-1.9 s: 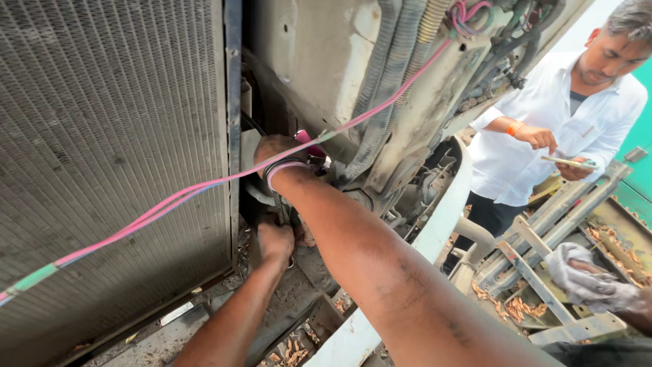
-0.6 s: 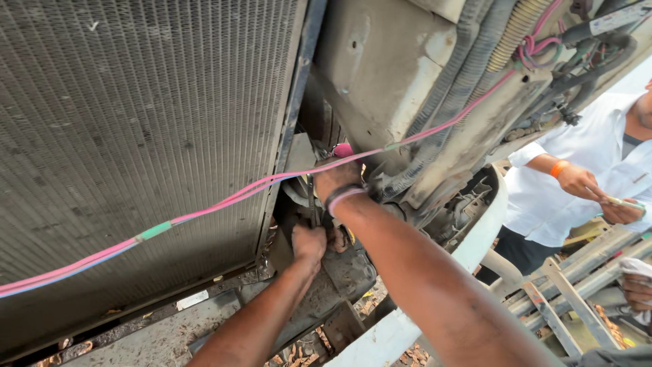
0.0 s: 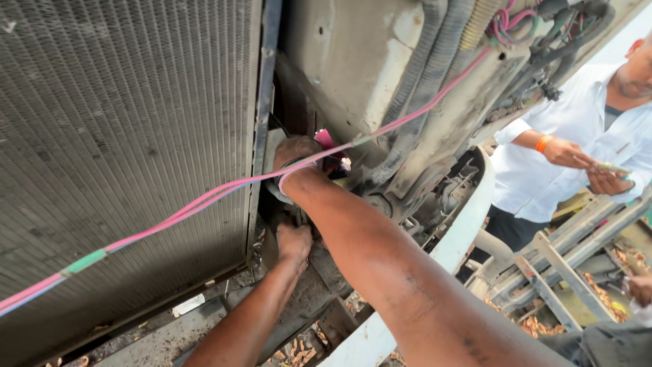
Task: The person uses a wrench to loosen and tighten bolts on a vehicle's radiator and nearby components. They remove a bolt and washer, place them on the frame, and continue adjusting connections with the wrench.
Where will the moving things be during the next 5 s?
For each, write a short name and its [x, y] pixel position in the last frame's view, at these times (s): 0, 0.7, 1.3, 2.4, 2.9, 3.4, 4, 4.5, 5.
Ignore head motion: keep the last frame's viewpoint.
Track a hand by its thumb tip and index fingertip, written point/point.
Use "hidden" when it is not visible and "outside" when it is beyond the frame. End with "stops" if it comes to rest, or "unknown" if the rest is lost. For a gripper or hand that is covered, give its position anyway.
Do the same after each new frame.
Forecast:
steel combination wrench: [300, 217] [265, 190] [291, 197] [270, 195] [294, 193] [296, 198] [298, 202] [270, 181] [294, 199]
left hand: [305, 227]/[305, 232] [253, 207]/[245, 205] [298, 221]/[292, 223] [263, 212]/[255, 216] [298, 218]/[295, 221] [306, 220]/[302, 225] [307, 225]/[311, 226] [258, 200]/[249, 200] [300, 220]/[297, 223]
right hand: [291, 164]/[295, 157] [322, 159]/[321, 150] [324, 147]/[325, 144] [325, 156]/[318, 142] [330, 155]/[332, 155] [312, 141]/[319, 142] [298, 165]/[299, 164] [328, 151]/[334, 143] [318, 148]/[322, 147]

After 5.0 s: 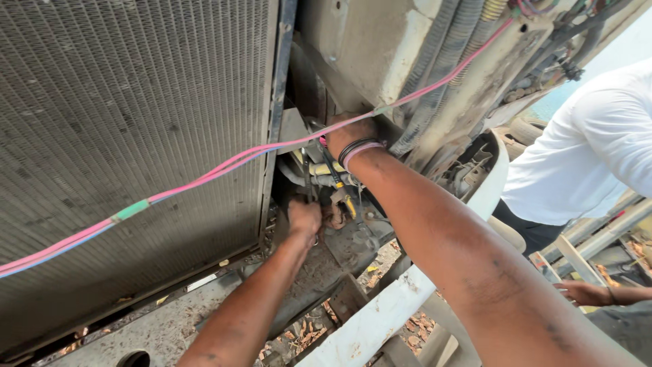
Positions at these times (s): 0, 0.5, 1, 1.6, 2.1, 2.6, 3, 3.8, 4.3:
steel combination wrench: [308, 183] [311, 188] [308, 185] [288, 177] [311, 183] [311, 194] [293, 182] [305, 181] [313, 198]
left hand: [314, 204]/[311, 207] [320, 204]/[321, 207] [311, 206]/[310, 210] [284, 189]/[262, 176] [321, 205]/[323, 209] [320, 204]/[322, 209] [295, 200]/[284, 200] [311, 208]/[308, 212] [322, 212]/[323, 211]
right hand: [333, 131]/[338, 129] [304, 137]/[308, 134] [321, 142]/[321, 142] [341, 138]/[346, 135] [330, 140]/[331, 137] [314, 146]/[314, 135] [317, 143]/[318, 142] [338, 141]/[341, 143] [309, 153]/[314, 149]

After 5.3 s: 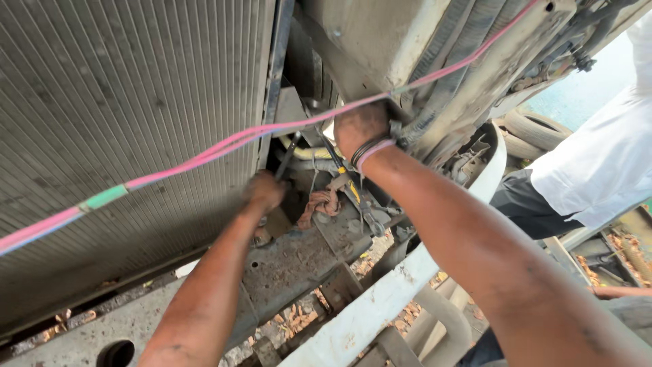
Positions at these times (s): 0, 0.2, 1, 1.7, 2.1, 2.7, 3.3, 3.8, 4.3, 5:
steel combination wrench: [285, 161] [303, 165] [306, 169] [300, 159] [313, 178] [278, 155] [308, 167] [309, 173] [281, 157] [310, 179]
left hand: [286, 183]/[264, 175] [309, 191]/[304, 193] [315, 192]/[316, 197] [302, 188]/[298, 192] [326, 192]/[333, 194] [276, 179]/[271, 186] [318, 191]/[319, 191] [320, 192]/[323, 195] [272, 175]/[264, 179] [321, 191]/[323, 197]
right hand: [346, 120]/[348, 122] [344, 125]/[346, 127] [317, 128]/[318, 127] [342, 129]/[345, 131] [313, 128]/[315, 126] [336, 132]/[336, 117] [328, 127]/[329, 129] [311, 129]/[312, 126] [342, 130]/[342, 122] [307, 127]/[311, 125]

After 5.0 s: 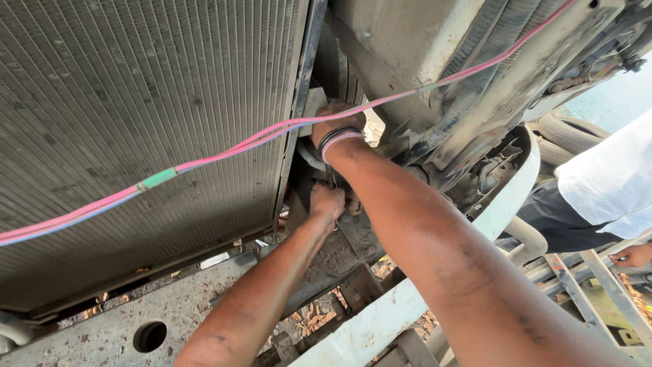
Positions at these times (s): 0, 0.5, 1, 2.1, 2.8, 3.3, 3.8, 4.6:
steel combination wrench: [330, 178] [296, 159] [320, 160] [331, 180] [304, 155] [324, 168] [326, 169] [313, 160]
left hand: [340, 191]/[342, 197] [287, 173]/[285, 179] [323, 186]/[318, 192] [341, 194]/[345, 197] [296, 171]/[280, 166] [338, 192]/[340, 197] [337, 190]/[338, 193] [312, 182]/[306, 190]
right hand: [329, 127]/[333, 125] [363, 130]/[366, 118] [365, 128]/[367, 129] [330, 133]/[333, 134] [370, 124]/[371, 120] [343, 136]/[345, 137] [343, 142]/[344, 143] [345, 132]/[346, 131]

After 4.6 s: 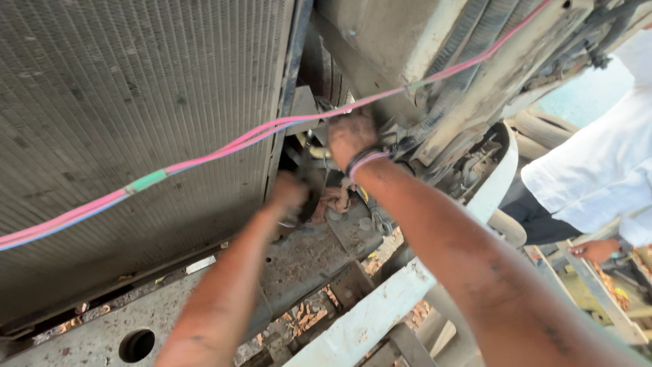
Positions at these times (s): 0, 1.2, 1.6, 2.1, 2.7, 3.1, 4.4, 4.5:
steel combination wrench: [304, 161] [323, 179] [290, 156] [311, 162] [323, 174] [289, 164] stops
metal ratchet wrench: [326, 106] hidden [331, 106] [331, 109] [331, 111] [331, 112] [327, 111] [336, 118]
left hand: [304, 184]/[298, 192] [332, 195]/[333, 200] [290, 177]/[286, 182] [316, 190]/[310, 190] [336, 194]/[336, 198] [276, 177]/[272, 182] [302, 189]/[299, 193] [286, 183]/[283, 186]
right hand: [336, 133]/[337, 131] [327, 142]/[329, 137] [351, 124]/[349, 110] [355, 123]/[360, 127] [326, 130]/[328, 128] [351, 133]/[360, 132] [342, 133]/[343, 112] [352, 126]/[366, 110]

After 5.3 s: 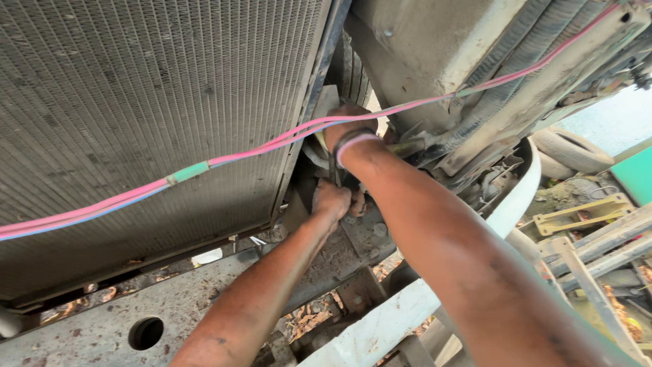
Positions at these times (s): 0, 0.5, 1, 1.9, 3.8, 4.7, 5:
steel combination wrench: [334, 171] [310, 163] [332, 164] [306, 148] hidden [308, 169] [313, 163]
metal ratchet wrench: hidden hidden [350, 114] hidden hidden [356, 119] [336, 104]
left hand: [347, 191]/[346, 193] [299, 174]/[297, 179] [339, 190]/[334, 192] [304, 170]/[293, 167] [328, 187]/[316, 181] [314, 191]/[290, 188] [317, 193]/[298, 190]
right hand: [338, 127]/[339, 127] [376, 133]/[381, 114] [365, 128]/[368, 128] [376, 132]/[386, 130] [335, 228]/[335, 228] [348, 181]/[353, 151] [353, 101]/[356, 101]

